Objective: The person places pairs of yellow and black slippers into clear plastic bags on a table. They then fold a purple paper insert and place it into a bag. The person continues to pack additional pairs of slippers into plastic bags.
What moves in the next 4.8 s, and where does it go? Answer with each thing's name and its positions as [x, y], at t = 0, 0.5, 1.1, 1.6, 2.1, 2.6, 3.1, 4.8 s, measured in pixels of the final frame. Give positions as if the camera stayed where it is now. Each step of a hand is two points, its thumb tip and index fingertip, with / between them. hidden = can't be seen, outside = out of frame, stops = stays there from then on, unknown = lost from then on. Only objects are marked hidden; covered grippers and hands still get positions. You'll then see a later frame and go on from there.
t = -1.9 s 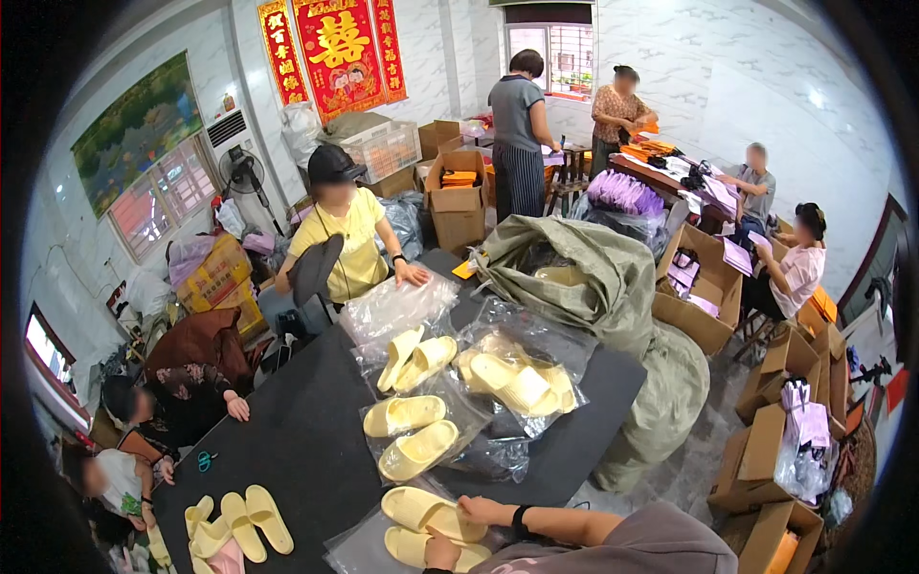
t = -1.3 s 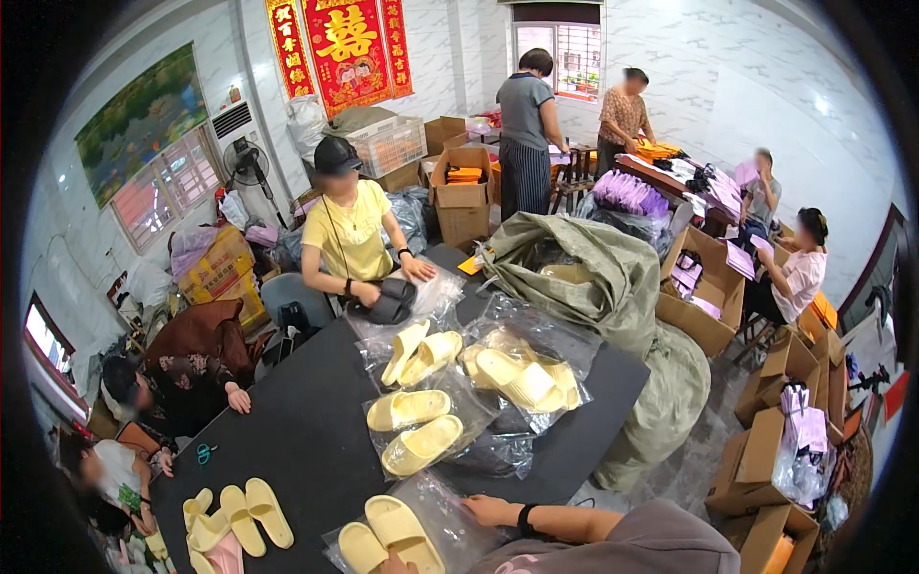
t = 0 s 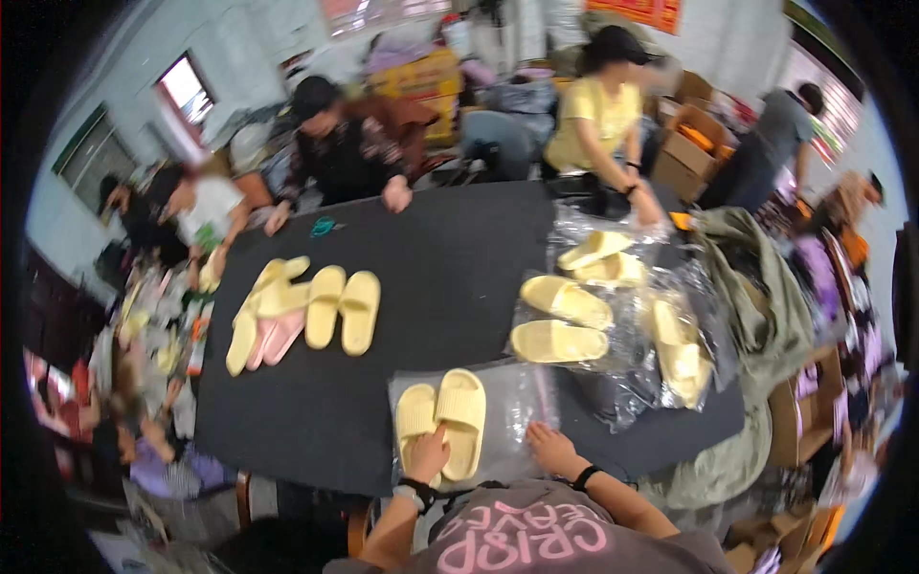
pair of yellow slippers: [442, 423] [309, 309] [312, 319] stops
pair of yellow slippers: [563, 321] [563, 321] [563, 321] [567, 322] [522, 382] [489, 429] [482, 426] [515, 429]
clear plastic bag: [577, 323] [577, 323] [577, 323] [577, 326] [534, 384] [501, 421] [492, 413] [479, 421]
left hand: [446, 443]/[444, 425] [300, 322]/[296, 309] [476, 471]/[475, 425] [473, 470]/[475, 422] [474, 464]/[466, 428] [398, 429]/[414, 428] [381, 406]/[392, 402] [419, 446]/[415, 446]
right hand: [536, 453]/[530, 430] [543, 448]/[535, 429] [561, 390]/[569, 352] [595, 314]/[587, 307] [557, 374]/[526, 367] [579, 405]/[541, 414] [497, 436]/[484, 418] [526, 449]/[516, 441]

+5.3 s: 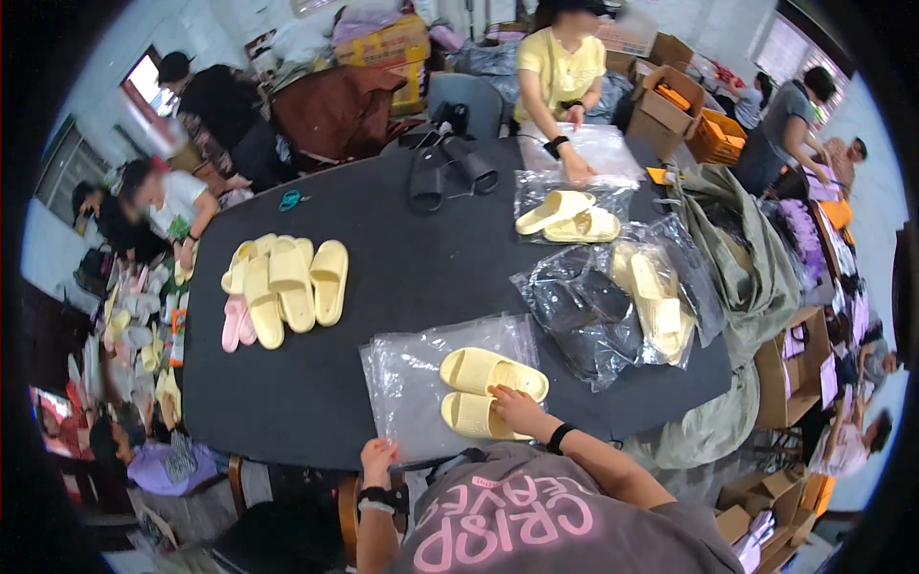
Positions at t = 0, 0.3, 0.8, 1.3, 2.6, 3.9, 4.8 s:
purple paper bag with black handles: hidden [848, 207] [848, 207] [848, 207] [831, 256] [832, 272] [830, 268]
left hand: [394, 447]/[387, 441] [392, 422]/[372, 403] [465, 410]/[463, 379] [458, 411]/[459, 386] [645, 328]/[645, 287] [734, 331]/[745, 321] [733, 332]/[736, 324]
right hand: [502, 415]/[493, 406] [501, 414]/[488, 404] [637, 358]/[643, 330] [797, 308]/[809, 307] [800, 297]/[804, 292] [780, 290]/[780, 282] [777, 294]/[772, 262]

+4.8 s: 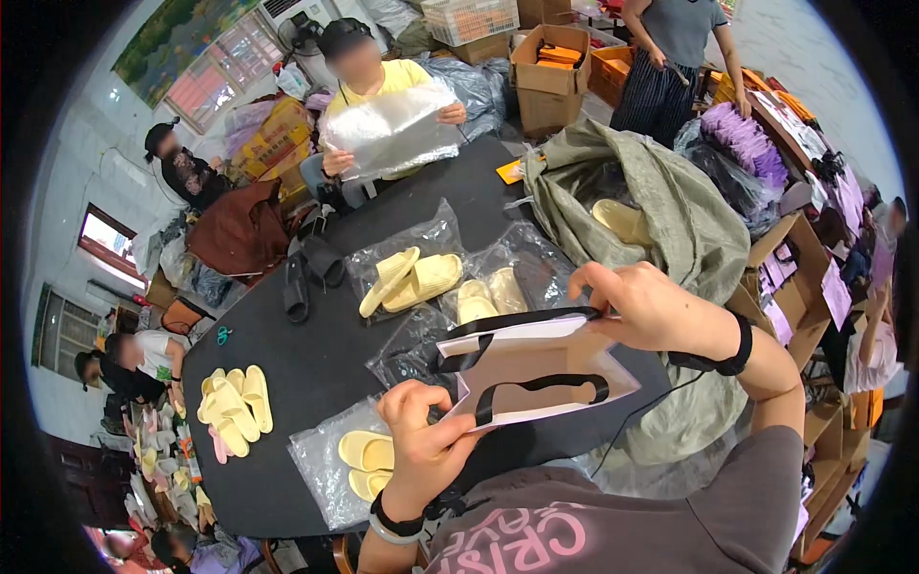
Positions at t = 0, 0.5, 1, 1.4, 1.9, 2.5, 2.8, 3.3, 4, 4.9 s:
purple paper bag with black handles: [534, 370] [548, 353] [532, 395] [515, 438] [502, 451] [406, 508] [353, 556] [379, 510] [452, 527] [398, 520]
left hand: [482, 431]/[470, 428] [514, 432]/[428, 364] [482, 443]/[465, 402] [456, 420]/[440, 412] [450, 454]/[416, 396] [484, 497]/[414, 446] [493, 497]/[425, 457] [497, 498]/[438, 447] [516, 508]/[481, 465] [444, 489]/[428, 469]
right hand: [598, 332]/[571, 287] [557, 285]/[539, 274] [656, 347]/[651, 322] [617, 393]/[606, 380] [617, 400]/[605, 386] [608, 389]/[595, 322] [567, 465]/[526, 397] [554, 451]/[517, 438] [561, 447]/[533, 423] [589, 450]/[579, 445]

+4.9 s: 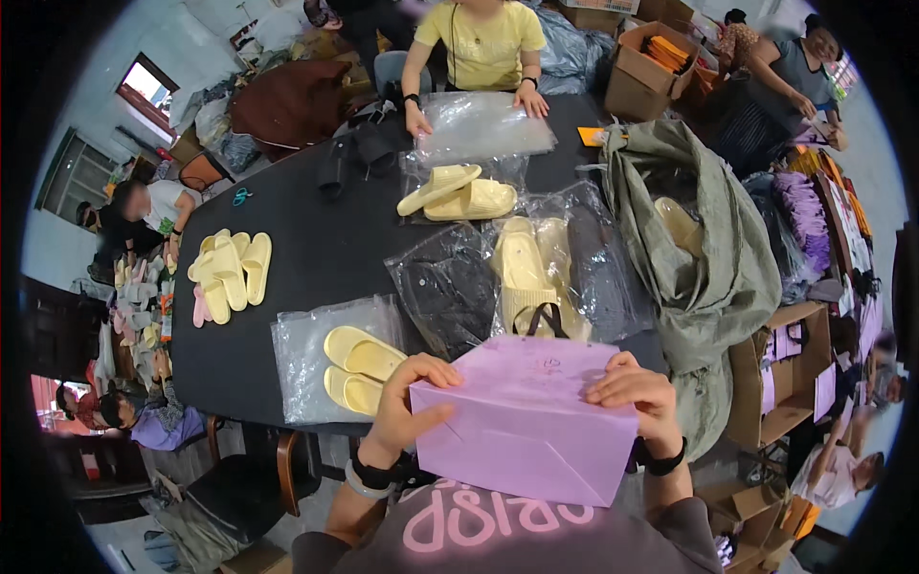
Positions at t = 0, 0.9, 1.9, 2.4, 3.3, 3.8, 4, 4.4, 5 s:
purple paper bag with black handles: [526, 419] [515, 446] [543, 464] [585, 341] [793, 222] [788, 214] [748, 212] stops
left hand: [454, 410]/[444, 383] [485, 406]/[489, 397] [481, 477]/[527, 440] [522, 349]/[528, 338] [461, 316]/[456, 294] [431, 329]/[425, 311] [404, 343]/[396, 325] [346, 364]/[335, 352] [330, 387]/[319, 365]
right hand: [613, 414]/[606, 406] [580, 411]/[588, 383] [617, 483]/[607, 470] [676, 340]/[668, 330] [806, 258]/[805, 254] [809, 248]/[805, 244] [789, 223]/[778, 217] [685, 275]/[664, 259] [403, 393]/[402, 373]

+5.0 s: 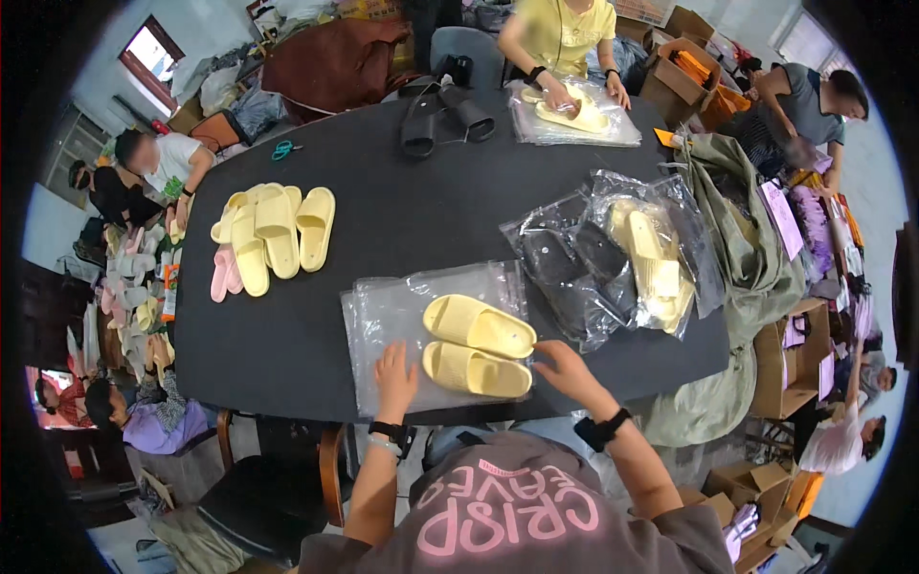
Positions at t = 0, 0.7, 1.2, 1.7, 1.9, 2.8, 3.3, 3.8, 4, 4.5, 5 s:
pair of yellow slippers: [478, 347] [467, 343] [444, 345] [441, 337] [436, 343] [423, 329] [274, 334] [220, 334] stops
pair of yellow slippers: [653, 265] [653, 265] [653, 265] [653, 265] [653, 265] [653, 265] [653, 265] [653, 265] [653, 265] [645, 254] [596, 256]
clear plastic bag: [656, 261] [656, 261] [656, 261] [656, 261] [656, 261] [656, 261] [656, 261] [656, 261] [656, 261] [646, 254] [590, 257]
left hand: [419, 370]/[405, 344] [409, 381]/[385, 348] [398, 377]/[382, 351] [392, 360]/[373, 339] [421, 367]/[405, 335] [441, 348]/[431, 330] [281, 342]/[278, 334] [335, 347]/[325, 321] [416, 400]/[399, 350] [409, 388]/[401, 343] [408, 388]/[399, 352]
right hand: [538, 366]/[536, 344] [477, 357]/[477, 347] [447, 363]/[453, 344] [493, 369]/[494, 347] [489, 377]/[482, 356] [514, 389]/[500, 374] [523, 392]/[507, 379] [512, 394]/[497, 375] [516, 373]/[504, 351] [642, 274]/[647, 265] [617, 242]/[610, 241]

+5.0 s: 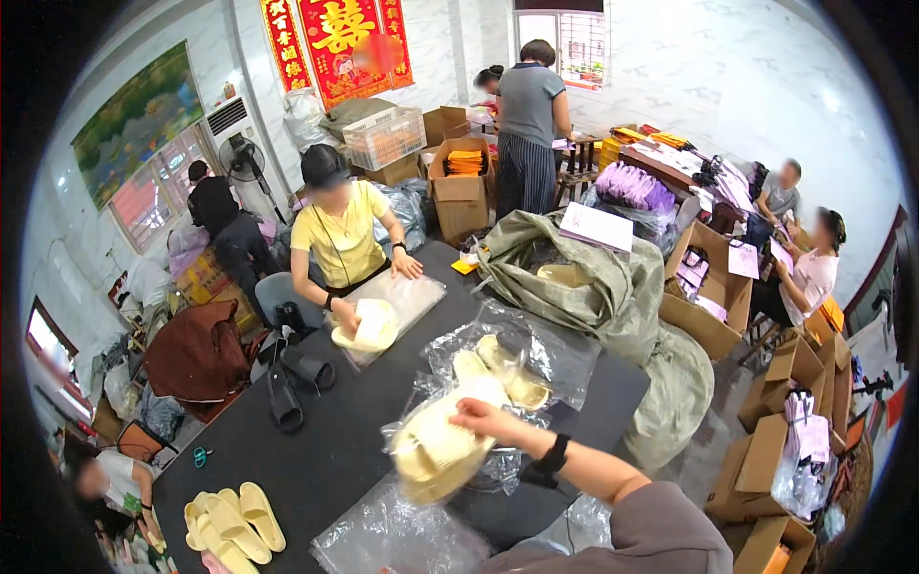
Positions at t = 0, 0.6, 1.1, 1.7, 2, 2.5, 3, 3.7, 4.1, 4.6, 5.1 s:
pair of yellow slippers: [447, 438] [417, 545] [418, 540] [415, 547] [411, 548] [455, 523] [386, 545] [431, 528] [429, 529] [400, 538] [402, 541]
clear plastic bag: [448, 436] [414, 546] [417, 540] [407, 551] [412, 547] [405, 552] [391, 553] stops
left hand: outside/[388, 573] outside outside outside outside/[387, 571] outside outside [380, 559]/[349, 531] [366, 560]/[339, 543] outside/[377, 568] outside/[363, 570]
right hand: [451, 419]/[451, 417] [410, 522]/[413, 502] [458, 510]/[463, 504] [472, 512]/[466, 520] [447, 555]/[428, 555] [473, 532]/[475, 530] [415, 556]/[413, 553] [436, 539]/[437, 533] [432, 539]/[429, 533] [404, 552]/[405, 544] [436, 540]/[432, 528]

